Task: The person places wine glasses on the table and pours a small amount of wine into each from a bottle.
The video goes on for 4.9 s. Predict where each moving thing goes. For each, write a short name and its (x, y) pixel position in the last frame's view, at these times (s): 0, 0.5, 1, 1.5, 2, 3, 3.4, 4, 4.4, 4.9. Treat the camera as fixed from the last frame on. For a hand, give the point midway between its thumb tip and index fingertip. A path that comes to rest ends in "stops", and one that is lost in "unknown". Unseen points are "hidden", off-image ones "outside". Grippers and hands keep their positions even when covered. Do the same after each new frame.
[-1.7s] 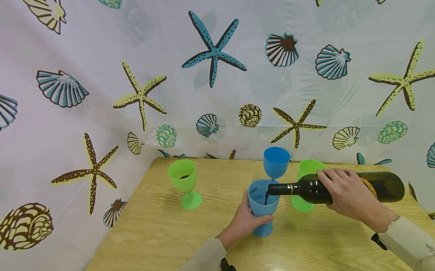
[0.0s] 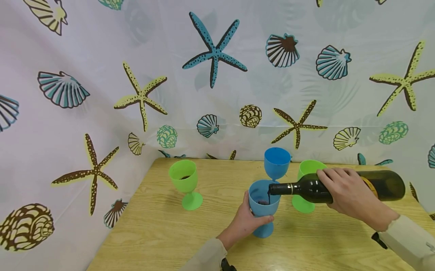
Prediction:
dark green wine bottle: (343, 187) (343, 187) (343, 188) (343, 188) (343, 191) (336, 198) (343, 202) (340, 214) (344, 215) (352, 206)

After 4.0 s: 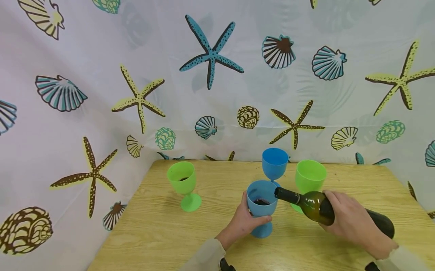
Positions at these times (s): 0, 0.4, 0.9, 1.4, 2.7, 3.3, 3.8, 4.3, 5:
dark green wine bottle: (338, 214) (341, 214) (349, 205) (350, 201) (351, 198) stops
light blue plastic goblet: (262, 209) (262, 209) (262, 209) (262, 208) (227, 175) (223, 173) stops
left hand: (246, 192) (247, 193) (246, 193) (247, 193) (213, 165) (211, 168) (221, 185) (240, 175) (244, 169)
right hand: (300, 201) (306, 201) (319, 188) (324, 185) (325, 181) stops

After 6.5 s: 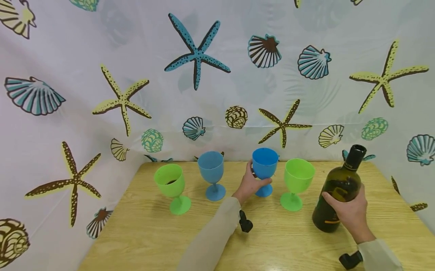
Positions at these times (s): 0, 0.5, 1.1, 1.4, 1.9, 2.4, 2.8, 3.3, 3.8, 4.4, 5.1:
dark green wine bottle: (338, 195) (338, 194) (333, 196) (332, 196) (328, 200) (329, 197) (330, 195) (331, 193) (333, 194) (333, 190) (334, 187)
dark blue plastic goblet: (264, 171) (261, 179) (259, 195) (259, 200) (261, 205) stops
left hand: (246, 164) (244, 169) (242, 183) (243, 188) (244, 192) stops
right hand: (313, 179) (312, 179) (305, 183) (301, 185) (294, 188) (291, 187) stops

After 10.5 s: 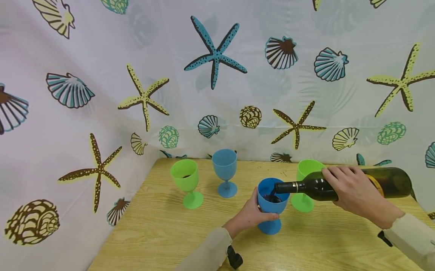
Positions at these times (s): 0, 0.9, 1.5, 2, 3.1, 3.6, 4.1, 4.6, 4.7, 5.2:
dark green wine bottle: (348, 184) (349, 184) (349, 184) (349, 193) (347, 212) (348, 207) (358, 202) (354, 203) stops
dark blue plastic goblet: (273, 205) (273, 205) (273, 205) (273, 206) (272, 205) (272, 205) (269, 199) (265, 193) (265, 191) (262, 184)
left hand: (255, 191) (255, 191) (256, 191) (256, 191) (256, 191) (255, 191) (253, 186) (249, 180) (249, 178) (246, 173)
right hand: (304, 182) (306, 182) (306, 182) (305, 186) (307, 198) (316, 195) (329, 185) stops

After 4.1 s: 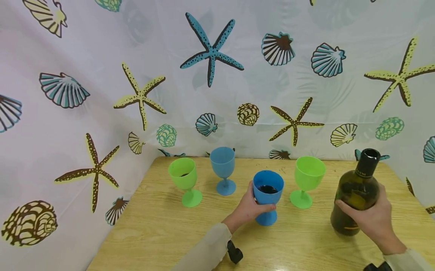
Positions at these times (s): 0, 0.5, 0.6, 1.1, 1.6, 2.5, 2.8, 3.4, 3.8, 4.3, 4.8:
dark blue plastic goblet: (267, 196) (263, 190) (263, 188) (260, 181) (259, 175) (261, 169) stops
left hand: (251, 184) (247, 177) (247, 176) (245, 170) (243, 164) (245, 159) (243, 164) (254, 185) (270, 177) (280, 172) (288, 170)

